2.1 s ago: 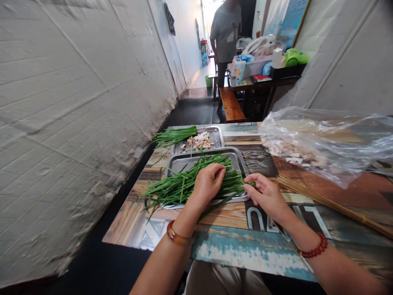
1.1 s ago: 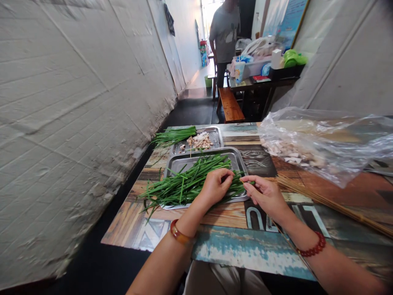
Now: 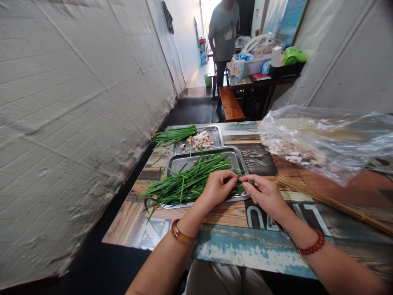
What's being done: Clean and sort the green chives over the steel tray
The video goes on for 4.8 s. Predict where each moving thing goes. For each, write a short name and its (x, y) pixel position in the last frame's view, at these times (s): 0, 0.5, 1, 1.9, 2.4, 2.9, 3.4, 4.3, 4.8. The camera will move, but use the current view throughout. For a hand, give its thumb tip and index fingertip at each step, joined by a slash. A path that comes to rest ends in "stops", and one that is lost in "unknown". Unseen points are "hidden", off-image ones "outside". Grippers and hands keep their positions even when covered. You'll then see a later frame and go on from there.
left hand: (235, 179)/(239, 183) (236, 180)/(240, 183) (237, 183)/(244, 184) (228, 183)/(227, 182) (227, 177)/(233, 176) (233, 178)/(236, 181) stops
right hand: (243, 184)/(239, 182) (243, 182)/(243, 169) (243, 183)/(245, 183) (243, 185)/(245, 186) (244, 183)/(240, 179) stops

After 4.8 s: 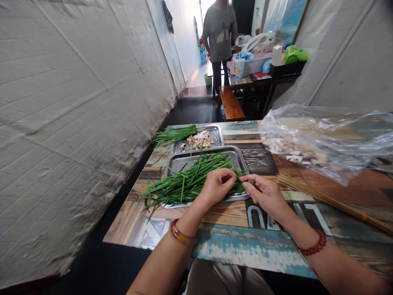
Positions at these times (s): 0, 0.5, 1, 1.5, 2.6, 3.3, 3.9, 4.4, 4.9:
thin bamboo skewer: (281, 229) (282, 229) (281, 229) (282, 229) (275, 224) (274, 224) (276, 226) (278, 221) (278, 221)
left hand: (235, 179)/(237, 182) (235, 179)/(237, 182) (236, 180)/(238, 184) (237, 181)/(238, 185) (234, 176)/(236, 177) (231, 174)/(234, 176) (227, 185)/(227, 184) (225, 175)/(227, 177) (227, 175)/(230, 171)
right hand: (244, 184)/(239, 181) (244, 183)/(240, 181) (244, 182)/(245, 175) (244, 182)/(245, 172) (244, 185)/(243, 190) (244, 184)/(242, 184) (251, 182)/(248, 185) (246, 180)/(247, 183) (247, 179)/(246, 182)

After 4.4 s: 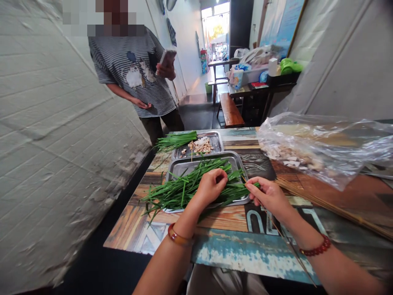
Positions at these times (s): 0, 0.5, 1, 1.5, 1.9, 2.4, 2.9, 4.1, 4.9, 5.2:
left hand: (225, 179)/(227, 181) (227, 180)/(230, 176) (224, 175)/(228, 164) (229, 182)/(232, 183) (230, 182)/(236, 180) (234, 182)/(239, 181) (235, 181)/(239, 181) (236, 181)/(239, 181) (240, 188)/(245, 190) (232, 180)/(236, 179)
right hand: (246, 185)/(246, 188) (246, 184)/(246, 187) (246, 183)/(245, 186) (247, 183)/(247, 186) (248, 185)/(245, 184) (246, 186)/(240, 182) (245, 188)/(239, 182) (246, 187)/(239, 181) (246, 186)/(243, 174) (247, 186)/(247, 189)

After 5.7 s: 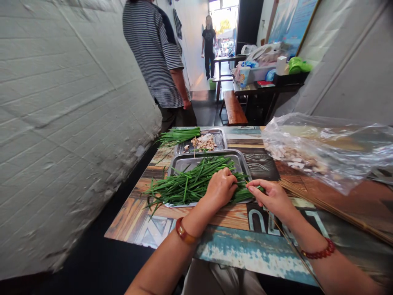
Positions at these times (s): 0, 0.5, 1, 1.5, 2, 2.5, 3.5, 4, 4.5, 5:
left hand: (236, 186)/(236, 184) (235, 180)/(240, 180) (239, 180)/(241, 180) (238, 179)/(242, 180) (240, 181)/(244, 183) (243, 186)/(247, 188) (235, 184)/(237, 185) (234, 182)/(235, 185) (235, 178)/(240, 179) (241, 181)/(241, 176)
right hand: (249, 187)/(247, 189) (249, 185)/(244, 183) (249, 185)/(243, 181) (249, 186)/(242, 181) (248, 185)/(245, 178) (248, 185)/(248, 184) (247, 191)/(248, 195) (247, 191)/(248, 195) (248, 187)/(245, 187) (251, 185)/(246, 184)

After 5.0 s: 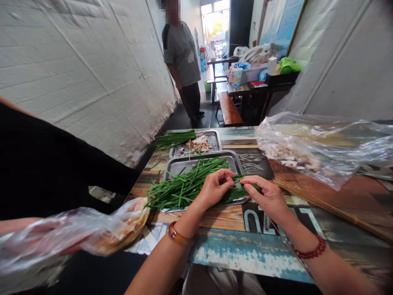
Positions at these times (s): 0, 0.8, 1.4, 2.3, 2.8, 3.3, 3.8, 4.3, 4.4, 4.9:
small bunch of green chives: (238, 192) (237, 192) (237, 192) (238, 192) (238, 192) (244, 188) (238, 181) (239, 182) (238, 181) (220, 171)
thin bamboo skewer: (276, 227) (275, 227) (274, 226) (274, 226) (274, 227) (276, 228) (273, 224) (271, 220) (270, 219) (261, 209)
left hand: (235, 183)/(235, 178) (231, 182)/(233, 183) (234, 183)/(236, 183) (234, 183)/(237, 184) (235, 184)/(239, 186) (238, 190)/(242, 191) (234, 184)/(234, 187) (236, 184)/(237, 186) (236, 184)/(236, 186) (216, 175)/(217, 175)
right hand: (245, 186)/(240, 185) (245, 185)/(240, 184) (244, 186)/(237, 183) (243, 186)/(240, 174) (243, 187)/(241, 175) (254, 178)/(246, 173) (241, 189)/(241, 192) (243, 185)/(242, 193) (244, 183)/(242, 189) (247, 182)/(243, 182)

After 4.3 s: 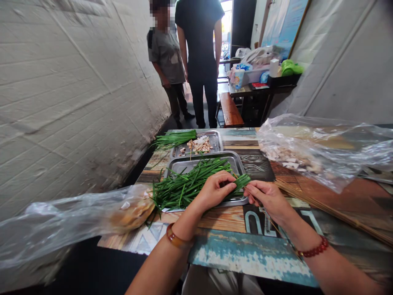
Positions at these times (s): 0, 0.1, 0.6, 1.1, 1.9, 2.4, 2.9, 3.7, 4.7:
small bunch of green chives: (240, 183) (240, 182) (222, 171) (243, 189) (238, 194) (236, 193) (238, 192) (237, 193) (246, 189)
thin bamboo skewer: (273, 222) (272, 221) (263, 211) (268, 228) (273, 226) (273, 225) (274, 226) (273, 226) (277, 231)
left hand: (237, 185)/(238, 187) (238, 185)/(238, 187) (218, 176)/(219, 175) (239, 192)/(241, 197) (226, 179)/(228, 178) (226, 178)/(229, 180) (233, 182)/(236, 184) (235, 182)/(238, 185) (243, 193)/(246, 193)
right hand: (245, 186)/(244, 194) (246, 184)/(243, 190) (249, 183)/(244, 183) (245, 191)/(241, 183) (245, 185)/(245, 190) (244, 185)/(243, 188) (244, 187)/(240, 186) (243, 187)/(238, 186) (243, 186)/(244, 178)

